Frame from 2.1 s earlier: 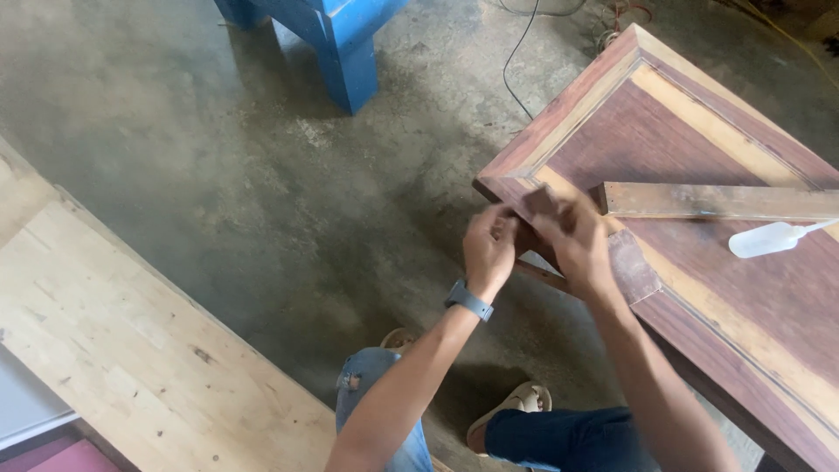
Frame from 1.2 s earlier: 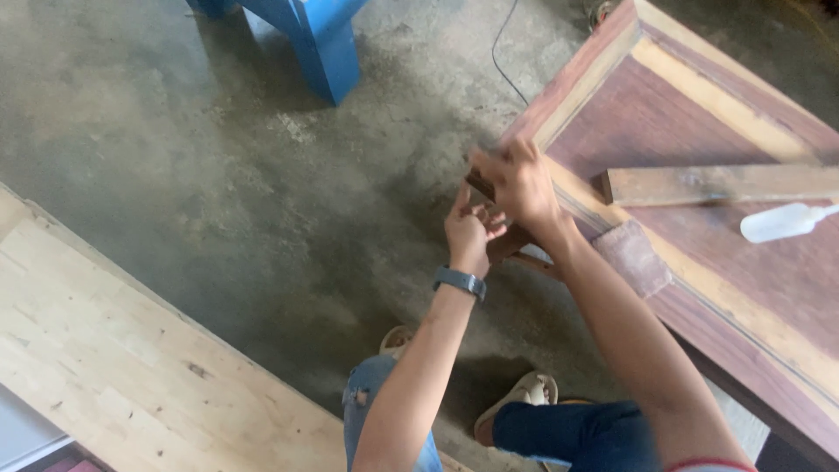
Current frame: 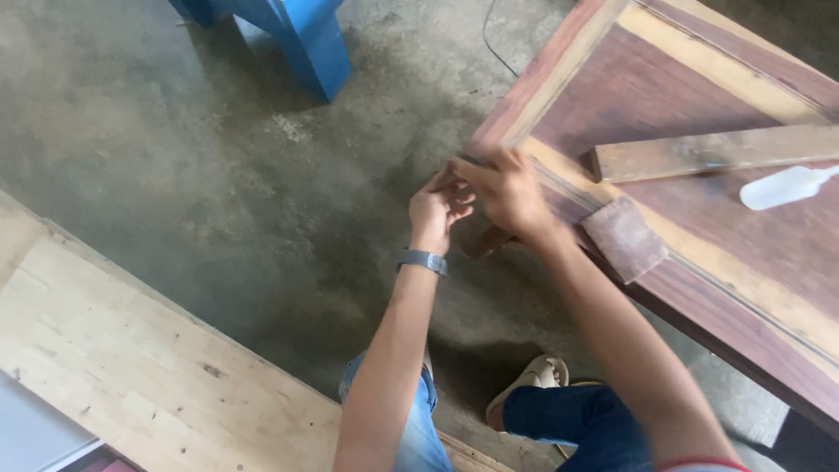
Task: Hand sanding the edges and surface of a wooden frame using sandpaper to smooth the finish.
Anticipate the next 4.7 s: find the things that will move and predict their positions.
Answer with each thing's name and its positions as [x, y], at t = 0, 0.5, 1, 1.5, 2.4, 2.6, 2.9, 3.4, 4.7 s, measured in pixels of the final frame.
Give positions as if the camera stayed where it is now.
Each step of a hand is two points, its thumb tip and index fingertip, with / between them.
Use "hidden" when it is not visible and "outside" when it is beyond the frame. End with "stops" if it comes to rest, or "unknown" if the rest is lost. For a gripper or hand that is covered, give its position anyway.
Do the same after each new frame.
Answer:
small wooden sanding block: [475, 164] [461, 150] [476, 151] [500, 180] [524, 114] [563, 88] [632, 185] [532, 180] [532, 147]
left hand: [449, 186]/[455, 166] [433, 183]/[436, 164] [423, 183]/[427, 163] [433, 182]/[436, 162] [456, 184]/[458, 156] [523, 212]/[545, 184] [601, 263]/[632, 234] [512, 180]/[505, 168] [529, 234]/[520, 223]
right hand: [477, 177]/[456, 166] [464, 157]/[443, 146] [483, 158]/[460, 147] [504, 193]/[482, 176] [511, 132]/[509, 116] [560, 95]/[558, 91] [630, 172]/[652, 127] [530, 182]/[555, 151] [526, 149]/[529, 144]

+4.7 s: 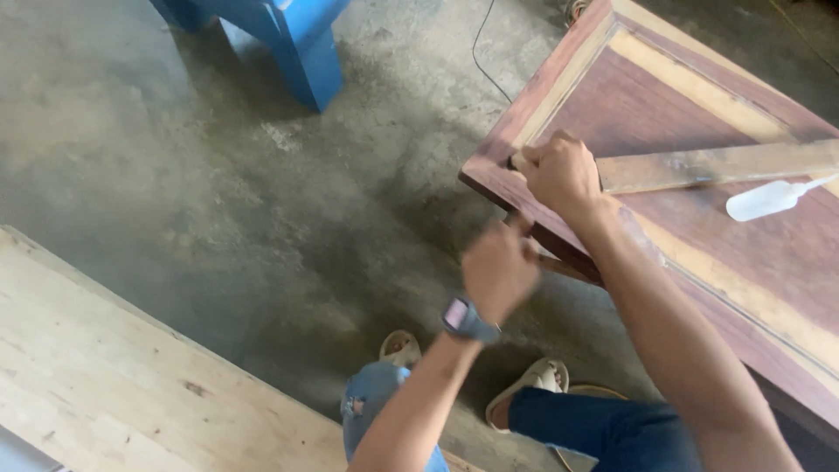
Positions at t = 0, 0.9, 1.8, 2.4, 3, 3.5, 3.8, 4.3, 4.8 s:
small wooden sanding block: [527, 157] [526, 146] [513, 145] [522, 159] [517, 176] [512, 160] [506, 155] [511, 173] [507, 143]
left hand: [532, 240]/[522, 230] [530, 208]/[448, 164] [532, 201]/[455, 157] [531, 199]/[455, 155] [529, 197]/[460, 157] [528, 197]/[460, 155] [524, 201]/[457, 156] [522, 198]/[458, 158] [516, 202]/[461, 156]
right hand: [521, 159]/[524, 154] [516, 158]/[515, 143] [502, 154]/[505, 137] [502, 165]/[505, 150] [498, 175]/[504, 162] [499, 169]/[504, 151] [495, 161]/[499, 146] [499, 171]/[499, 158] [495, 166]/[496, 153]

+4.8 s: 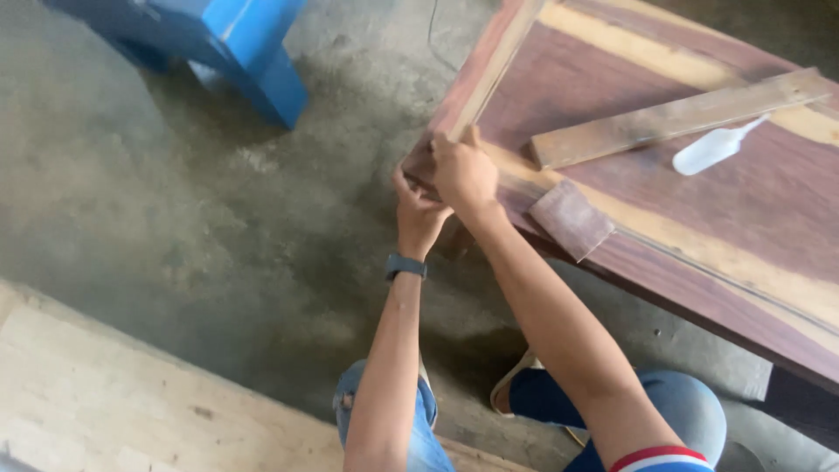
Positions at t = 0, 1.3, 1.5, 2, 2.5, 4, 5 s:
small wooden sanding block: [446, 142] [454, 169] [447, 147] [465, 166] [447, 146] [426, 168] [423, 165]
left hand: [461, 197]/[404, 161] [453, 199]/[399, 162] [460, 196]/[401, 162] [474, 195]/[401, 162] [463, 194]/[400, 165] [432, 187]/[434, 156] [421, 174]/[432, 150]
right hand: [437, 165]/[438, 152] [445, 177]/[444, 171] [438, 157]/[437, 147] [454, 169]/[458, 158] [435, 159]/[435, 143] [521, 296]/[500, 230] [604, 274]/[593, 222]

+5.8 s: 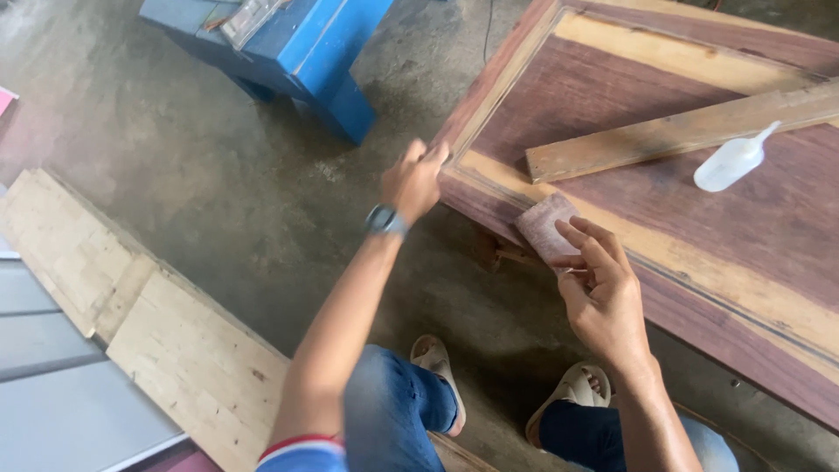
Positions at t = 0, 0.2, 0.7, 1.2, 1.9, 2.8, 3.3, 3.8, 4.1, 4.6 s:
small wooden sanding block: [435, 156] [437, 162] [433, 177] [430, 179] [449, 163] [447, 155] [440, 164] [443, 149] [440, 165] [447, 167]
left hand: [434, 172]/[446, 149] [432, 179]/[444, 155] [433, 195]/[448, 177] [427, 184]/[432, 170] [445, 173]/[448, 155] [438, 170]/[446, 152] [429, 175]/[438, 154] [435, 165]/[441, 140] [434, 176]/[441, 154] [443, 183]/[445, 158]
right hand: [571, 279]/[560, 225] [575, 276]/[564, 221] [591, 274]/[589, 218] [598, 271]/[596, 213] [604, 266]/[605, 212] [591, 266]/[595, 217] [588, 268]/[593, 219] [578, 265]/[583, 218] [578, 264]/[582, 217] [584, 259]/[589, 213]

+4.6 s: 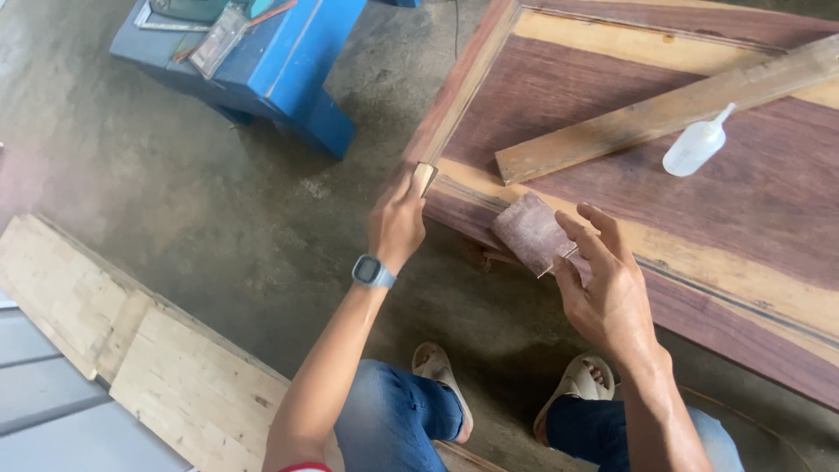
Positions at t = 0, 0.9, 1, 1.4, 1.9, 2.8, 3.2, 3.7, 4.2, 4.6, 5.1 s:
small wooden sanding block: [421, 181] hidden hidden hidden hidden hidden hidden [424, 174] [437, 159] [467, 127] [465, 141]
left hand: [420, 196]/[420, 171] [447, 155]/[446, 122] [447, 127]/[444, 97] [443, 151]/[436, 117] [449, 146]/[439, 109] [453, 106]/[443, 77] [449, 104]/[440, 77] [385, 153]/[374, 127] [371, 216]/[367, 197] [399, 206]/[385, 192] [405, 207]/[384, 189]
right hand: [560, 262]/[559, 216] [556, 266]/[552, 220] [559, 264]/[557, 221] [560, 265]/[557, 223] [559, 269]/[555, 226] [560, 267]/[558, 223] [560, 267]/[559, 223] [537, 265]/[529, 240] [425, 180]/[438, 146] [470, 140]/[462, 119] [474, 150]/[453, 134]

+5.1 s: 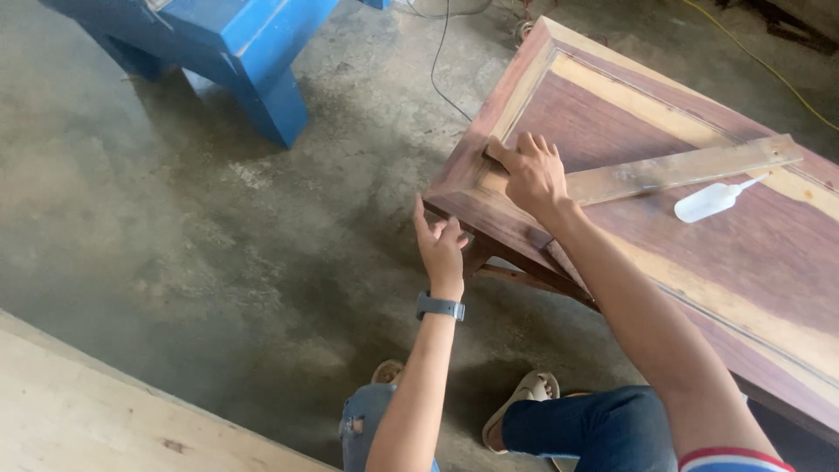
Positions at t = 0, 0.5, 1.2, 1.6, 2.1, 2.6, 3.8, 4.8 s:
small wooden sanding block: [498, 156] [480, 184] [492, 158] [493, 149] [482, 171] [493, 176] outside hidden
left hand: [450, 214]/[416, 191] [447, 199]/[422, 190] [473, 227]/[446, 203] [639, 410]/[640, 416] [625, 427]/[628, 427] [638, 416]/[639, 418] [574, 252]/[565, 256] [562, 248]/[555, 245]
right hand: [508, 166]/[487, 147] [488, 198]/[476, 190] [501, 168]/[480, 156] [505, 159]/[483, 145] [505, 181]/[467, 167] [515, 184]/[480, 166] outside outside

